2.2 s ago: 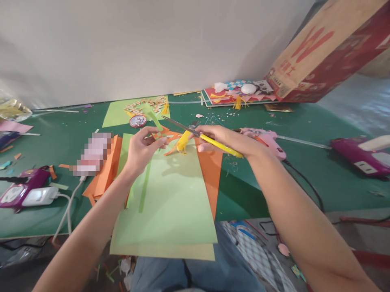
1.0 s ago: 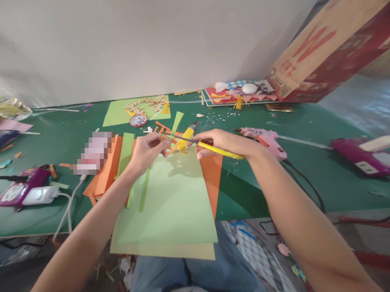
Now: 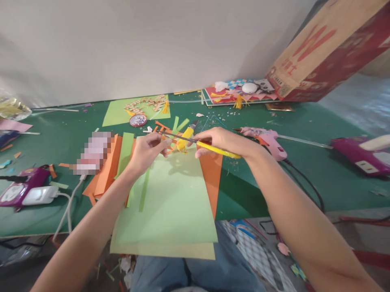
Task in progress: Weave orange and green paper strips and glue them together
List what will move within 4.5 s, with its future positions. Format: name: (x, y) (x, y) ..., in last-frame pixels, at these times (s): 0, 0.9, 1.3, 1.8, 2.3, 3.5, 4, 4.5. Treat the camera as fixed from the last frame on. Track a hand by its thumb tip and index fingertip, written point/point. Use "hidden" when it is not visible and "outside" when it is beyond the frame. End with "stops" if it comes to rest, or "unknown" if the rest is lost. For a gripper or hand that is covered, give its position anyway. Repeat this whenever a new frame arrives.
scissors with red and yellow handles: (196, 142) (194, 142) (193, 143) (193, 142) (196, 138) (193, 172) stops
small woven orange and green paper piece: (169, 142) (165, 140) (168, 142) (169, 142) (170, 141) (168, 155) stops
left hand: (174, 141)/(165, 148) (169, 136)/(163, 139) (172, 137)/(165, 140) (171, 138)/(166, 141) (171, 138)/(166, 141) (168, 151)/(167, 157) (141, 123)/(144, 127) (154, 142)/(160, 136)
right hand: (191, 156)/(189, 149) (188, 157)/(184, 147) (187, 158)/(184, 148) (187, 157)/(183, 148) (187, 152)/(186, 143) (175, 141)/(168, 138) (166, 142)/(160, 143) (171, 131)/(166, 134)

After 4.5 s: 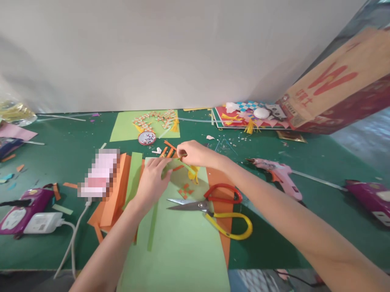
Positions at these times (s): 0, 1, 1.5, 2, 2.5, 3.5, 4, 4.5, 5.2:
bunch of short green paper offcuts: hidden (153, 168) (155, 168) (157, 161) (157, 164) (152, 171) (141, 164) (136, 164) (145, 160)
bunch of short orange paper offcuts: (170, 146) (170, 146) (170, 146) (170, 146) (170, 146) (170, 146) (170, 146) (172, 147) (163, 151)
left hand: (168, 169)/(174, 163) (154, 153)/(156, 151) (152, 151)/(158, 152) (148, 152)/(156, 145) (152, 151)/(162, 149) (153, 155)/(154, 155) (136, 152)/(139, 146) (131, 152)/(132, 147) (155, 151)/(156, 158)
right hand: (185, 158)/(181, 160) (174, 144)/(172, 143) (159, 158)/(156, 162) (171, 184)/(168, 184) (162, 160)/(161, 165) (183, 168)/(184, 169) (182, 172)/(180, 172) (168, 145)/(171, 145) (155, 143)/(166, 143)

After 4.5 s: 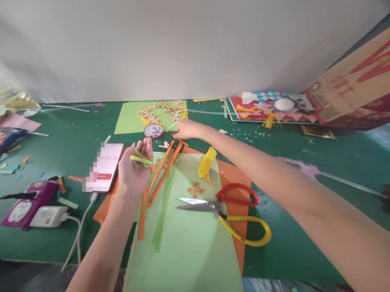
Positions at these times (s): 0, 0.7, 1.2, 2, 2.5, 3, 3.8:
bunch of short green paper offcuts: (141, 158) (151, 154) (154, 156) (155, 155) (149, 153) (145, 154) (179, 165)
bunch of short orange paper offcuts: (180, 140) (174, 145) (172, 156) (176, 160) (163, 147) (163, 153) (198, 188)
left hand: (135, 145)/(137, 139) (162, 145)/(164, 153) (173, 156)/(167, 172) (176, 153)/(174, 165) (168, 148)/(170, 156) (165, 145)/(167, 151) (190, 164)/(188, 177)
right hand: (176, 138)/(178, 138) (162, 136)/(176, 136) (159, 143)/(180, 147) (166, 142)/(179, 149) (181, 138)/(185, 150) (189, 189)/(181, 189) (192, 175)/(195, 184)

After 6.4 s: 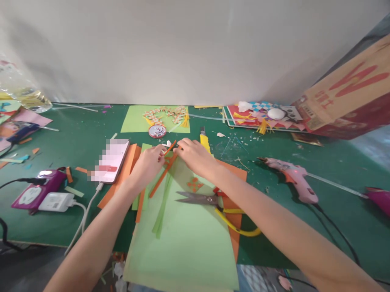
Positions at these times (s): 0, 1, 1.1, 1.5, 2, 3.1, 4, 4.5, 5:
orange paper strip: (167, 152) (156, 147) (155, 146) (155, 152) (158, 150) (164, 155) (167, 153) (166, 154) (168, 156)
orange paper strip: (163, 176) (208, 121) (211, 123) (190, 153) (188, 145) (176, 174) (174, 169) stops
orange paper strip: hidden hidden hidden hidden hidden hidden (176, 155) (192, 144) (195, 158)
left hand: (159, 157)/(166, 152) (164, 140)/(160, 141) (162, 140)/(161, 141) (162, 140)/(167, 142) (164, 145)/(169, 145) (173, 157)/(172, 148) (170, 156)/(171, 151) (169, 155)/(169, 150) (178, 152)/(179, 157)
right hand: (186, 154)/(179, 153) (220, 144)/(216, 138) (217, 144)/(215, 138) (193, 158)/(190, 150) (197, 153)/(194, 146) (185, 177)/(172, 170) (183, 149)/(180, 151) (203, 136)/(194, 140) (193, 140)/(187, 141)

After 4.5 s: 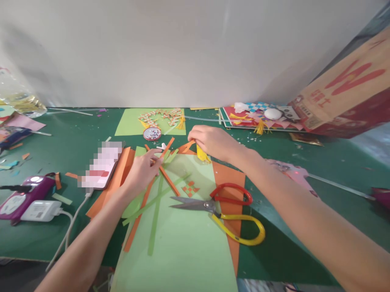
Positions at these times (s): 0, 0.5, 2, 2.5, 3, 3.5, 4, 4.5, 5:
orange paper strip: (161, 157) (163, 159) (166, 156) (161, 166) (161, 162) (152, 149) (155, 150) (164, 165) (164, 176)
orange paper strip: (186, 147) (189, 161) (172, 173) (196, 132) (186, 179) stops
light green paper strip: hidden hidden hidden hidden (169, 161) (166, 159) (166, 161) (197, 140) (194, 132)
left hand: (163, 159)/(164, 153) (171, 155)/(172, 160) (182, 161)/(181, 170) (159, 147)/(162, 154) (162, 165)/(161, 160) (150, 151)/(152, 147) (152, 152)/(153, 147) (162, 166)/(166, 163) (168, 152)/(177, 150)
right hand: (197, 138)/(189, 142) (185, 142)/(179, 143) (173, 153)/(176, 158) (204, 116)/(209, 122) (186, 154)/(181, 155) (177, 156)/(175, 159) (174, 155)/(174, 158) (206, 120)/(195, 128) (203, 114)/(205, 113)

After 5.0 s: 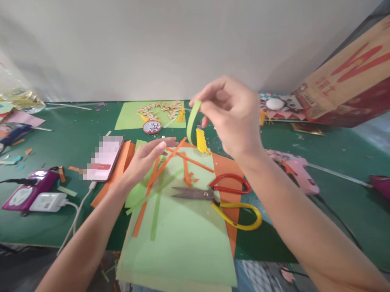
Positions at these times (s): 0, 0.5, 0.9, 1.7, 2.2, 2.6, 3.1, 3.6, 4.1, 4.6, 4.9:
light green paper strip: (191, 122) (167, 135) (163, 139) (172, 131) (176, 126) (165, 145) (160, 138) (162, 143) (163, 123) (183, 144) (183, 150)
left hand: (167, 143)/(176, 141) (172, 149)/(166, 163) (168, 145)/(167, 154) (169, 142)/(173, 156) (171, 147)/(166, 149) (167, 145)/(161, 142) (162, 134)/(169, 149) (167, 136)/(165, 144) (167, 123)/(161, 130) (181, 155)/(184, 155) (186, 159)/(185, 162)
right hand: (201, 104)/(203, 102) (179, 110)/(178, 102) (157, 141)/(163, 145) (167, 135)/(172, 136) (179, 121)/(176, 122) (171, 139)/(161, 134) (168, 140)/(160, 136) (173, 130)/(162, 124) (169, 114)/(165, 139) (175, 145)/(179, 150) (182, 142)/(178, 140)

